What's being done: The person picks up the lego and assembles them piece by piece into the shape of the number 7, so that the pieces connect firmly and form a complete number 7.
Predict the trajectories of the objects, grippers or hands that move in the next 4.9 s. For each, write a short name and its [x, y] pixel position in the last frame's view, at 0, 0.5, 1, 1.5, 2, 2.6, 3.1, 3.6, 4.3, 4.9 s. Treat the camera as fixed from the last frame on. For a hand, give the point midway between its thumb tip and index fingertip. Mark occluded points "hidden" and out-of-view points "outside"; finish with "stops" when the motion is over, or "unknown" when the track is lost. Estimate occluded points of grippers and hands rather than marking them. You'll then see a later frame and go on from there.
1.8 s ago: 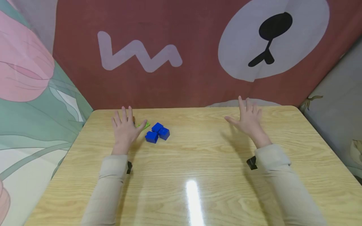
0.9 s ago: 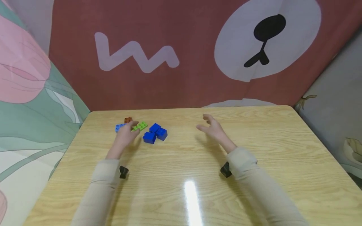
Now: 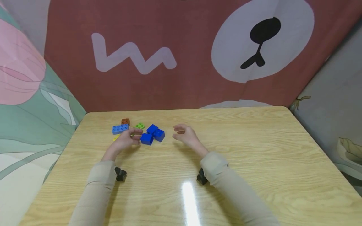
dark blue square brick: [159, 135] [159, 135] [159, 135] [159, 135] [159, 135] [166, 136] [180, 138] [186, 137] [189, 137] [189, 139]
dark blue square brick: [147, 139] [147, 139] [147, 140] [144, 139] [145, 138] [142, 137] [153, 133] [167, 128] [180, 129] [186, 129]
left hand: [143, 137] [144, 138] [145, 139] [144, 138] [144, 136] [141, 135] [152, 131] [168, 125] [183, 126] [188, 126]
right hand: [174, 132] [169, 133] [164, 134] [161, 135] [159, 136] [167, 136] [181, 137] [188, 136] [192, 136] [190, 128]

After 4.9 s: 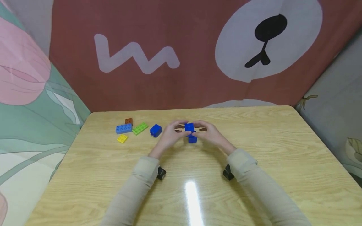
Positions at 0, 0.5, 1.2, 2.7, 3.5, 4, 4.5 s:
left hand: [191, 126] [194, 127] [194, 127] [191, 125] [157, 124] [156, 130] [156, 129]

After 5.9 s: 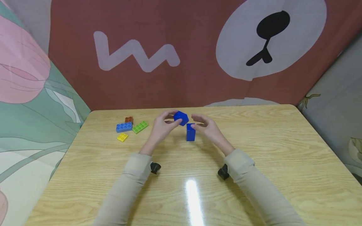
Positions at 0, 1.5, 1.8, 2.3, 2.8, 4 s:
dark blue square brick: [181, 118] [190, 121] stops
left hand: [181, 115] [192, 117] [192, 118] [192, 118] [192, 119] [187, 119]

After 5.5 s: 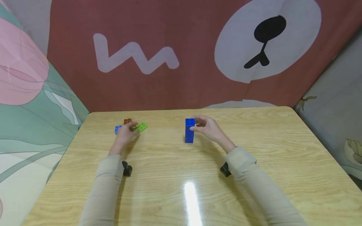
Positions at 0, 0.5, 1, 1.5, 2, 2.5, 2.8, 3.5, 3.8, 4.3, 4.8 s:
lime green flat plate: [140, 127] [143, 132] [146, 134] [158, 128] [174, 120] [184, 120] [184, 120] [186, 121] stops
left hand: [139, 127] [143, 131] [146, 135] [161, 129] [177, 121] [186, 120] [187, 120] [187, 122] [186, 123] stops

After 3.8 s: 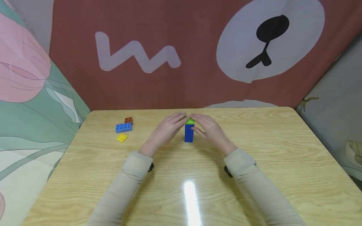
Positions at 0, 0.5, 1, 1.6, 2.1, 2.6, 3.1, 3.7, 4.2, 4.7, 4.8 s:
light blue long brick: [124, 127] [124, 127] [124, 127] [124, 127] [124, 127] [124, 127] [124, 127] [124, 127] [127, 127] [133, 127] [133, 126]
small yellow plate: [122, 137] [122, 137] [122, 137] [122, 137] [122, 137] [122, 137] [122, 137] [122, 137] [126, 137] [128, 138] [130, 138]
left hand: [187, 122] [184, 123] [186, 123] [156, 119] [126, 122] [117, 125] [117, 127] [118, 130] [122, 130] [126, 131] [127, 131]

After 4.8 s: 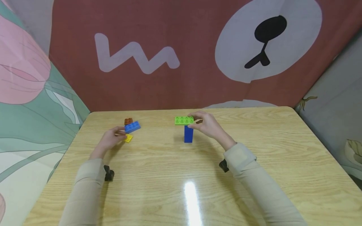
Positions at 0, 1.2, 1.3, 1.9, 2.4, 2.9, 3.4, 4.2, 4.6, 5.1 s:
small yellow plate: [129, 138] [136, 138] [136, 137] [144, 127] [162, 121] [170, 122] [171, 122] stops
left hand: [127, 132] [136, 137] [136, 137] [144, 128] [162, 122] [170, 123] [172, 122] [173, 120] [172, 120] [149, 116]
right hand: [189, 121] [189, 121] [189, 121] [189, 121] [189, 121] [184, 120] [181, 120] [177, 119] stops

